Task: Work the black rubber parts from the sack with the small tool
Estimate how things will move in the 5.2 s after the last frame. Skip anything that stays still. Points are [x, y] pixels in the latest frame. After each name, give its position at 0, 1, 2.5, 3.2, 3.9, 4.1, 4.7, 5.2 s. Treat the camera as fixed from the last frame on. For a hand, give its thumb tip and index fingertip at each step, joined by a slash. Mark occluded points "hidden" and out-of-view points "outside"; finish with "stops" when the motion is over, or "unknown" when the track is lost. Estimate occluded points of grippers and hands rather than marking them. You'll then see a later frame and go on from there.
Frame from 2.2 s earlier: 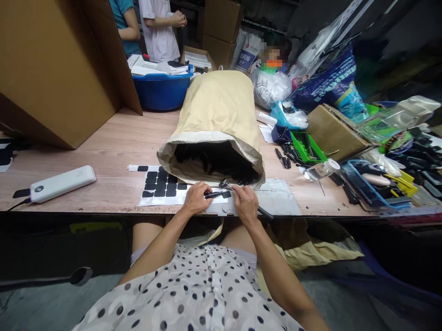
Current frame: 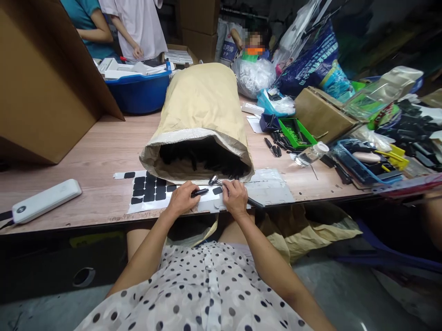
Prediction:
small metal hammer with black handle: [236, 193] [231, 206] [238, 193] [238, 194] [236, 193] [237, 194] [236, 201] [233, 206]
slim black rubber part: [199, 193] [201, 191] [203, 210] hidden hidden hidden hidden hidden
left hand: [196, 195]/[199, 192] [201, 194]/[203, 190] [202, 213]/[204, 209] [198, 228]/[199, 232] unknown
right hand: [224, 186]/[221, 183] [221, 195]/[214, 188] [226, 186]/[224, 182] [226, 186]/[224, 182] [225, 186]/[223, 182] [224, 186]/[223, 182] [226, 190]/[221, 187] [221, 194]/[214, 188]

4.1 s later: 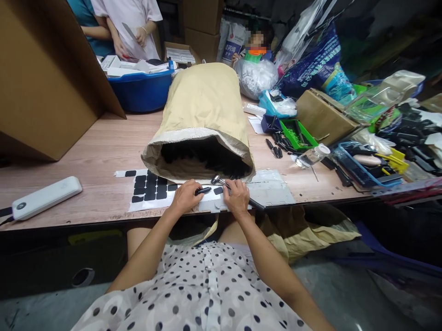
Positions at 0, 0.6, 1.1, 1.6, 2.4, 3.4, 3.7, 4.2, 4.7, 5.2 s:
small metal hammer with black handle: [238, 194] [237, 201] [234, 207] [234, 201] [238, 191] [237, 191] [237, 190] [237, 191] [236, 193] [232, 200]
slim black rubber part: [202, 191] [203, 191] [204, 192] [204, 191] [216, 224] hidden hidden hidden hidden hidden
left hand: [201, 192]/[202, 189] [202, 193]/[204, 191] [203, 194]/[205, 190] [203, 194]/[204, 191] [212, 225]/[214, 222] [195, 161]/[190, 161] unknown
right hand: [225, 186]/[224, 182] [227, 190]/[222, 187] [222, 194]/[215, 188] [222, 189]/[216, 183] [225, 184]/[223, 181] [225, 184]/[222, 181] [225, 184]/[222, 181] [224, 183]/[222, 181] [227, 186]/[220, 178] [219, 190]/[211, 183]

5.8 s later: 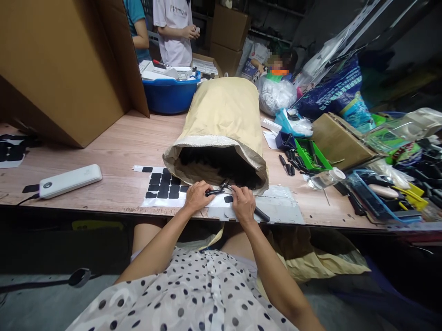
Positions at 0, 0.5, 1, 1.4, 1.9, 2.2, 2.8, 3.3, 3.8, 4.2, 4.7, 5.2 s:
small metal hammer with black handle: [245, 202] [244, 201] [244, 201] [243, 201] [243, 202] [244, 201] [244, 201] [244, 201] [241, 213] [238, 214] [245, 204] [244, 203]
slim black rubber part: [214, 192] [217, 235] hidden hidden hidden hidden hidden hidden hidden hidden hidden hidden
slim black rubber part: hidden hidden hidden hidden hidden hidden [203, 167] [208, 195] [210, 194] [209, 194] [211, 195] [218, 230]
left hand: [212, 195]/[213, 192] [212, 235]/[214, 233] [192, 231]/[191, 238] [217, 219]/[217, 220] unknown
right hand: [235, 190]/[230, 186] [233, 190]/[230, 186] [233, 190]/[230, 186] [232, 190]/[229, 186] [232, 191]/[228, 186] [232, 191]/[229, 186] [232, 190]/[229, 186] [232, 190]/[229, 185] [231, 200]/[225, 192] [226, 201]/[219, 193] [234, 193]/[229, 189] [233, 193]/[229, 189]

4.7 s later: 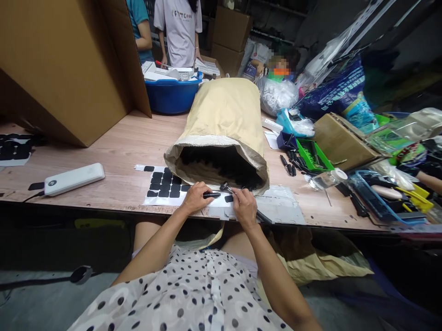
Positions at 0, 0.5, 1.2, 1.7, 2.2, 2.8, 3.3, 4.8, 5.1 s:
slim black rubber part: [211, 195] [219, 230] hidden hidden hidden hidden hidden hidden hidden
slim black rubber part: hidden hidden hidden hidden hidden [212, 188] [214, 192] [216, 199] [205, 236]
left hand: [211, 198]/[212, 195] [218, 233]/[219, 230] [205, 239]/[206, 240] unknown

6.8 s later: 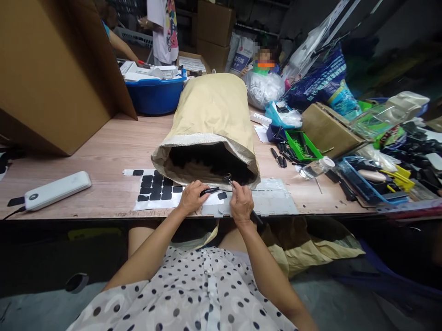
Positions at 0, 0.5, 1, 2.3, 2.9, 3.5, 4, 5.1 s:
small metal hammer with black handle: [244, 201] [235, 210] [233, 209] [240, 200] [239, 199] [242, 203] [235, 210] [242, 201]
left hand: [207, 194]/[210, 191] [208, 193]/[210, 190] [208, 194]/[210, 191] [196, 235]/[195, 237] [182, 166]/[179, 158] [205, 194]/[208, 191] stops
right hand: [235, 189]/[231, 182] [226, 198]/[219, 189] [223, 197]/[216, 188] [228, 189]/[225, 184] [227, 189]/[224, 184] [233, 190]/[228, 183] [224, 197]/[217, 190] [231, 190]/[227, 187]

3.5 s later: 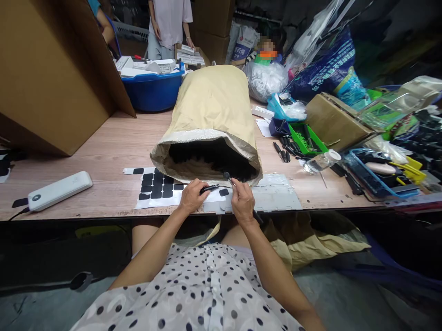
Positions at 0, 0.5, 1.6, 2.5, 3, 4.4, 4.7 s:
small metal hammer with black handle: [243, 199] [236, 206] [244, 196] [243, 197] [243, 197] [240, 202] [237, 206]
left hand: [206, 190]/[209, 188] [207, 191]/[210, 187] [207, 191]/[208, 189] [204, 196]/[204, 199] [187, 154]/[187, 147] [206, 191]/[208, 189] [207, 191]/[208, 189]
right hand: [234, 185]/[229, 178] [226, 193]/[218, 186] [232, 186]/[228, 183] [231, 186]/[228, 183] [231, 187]/[227, 183] [230, 190]/[224, 182] [226, 193]/[219, 186]

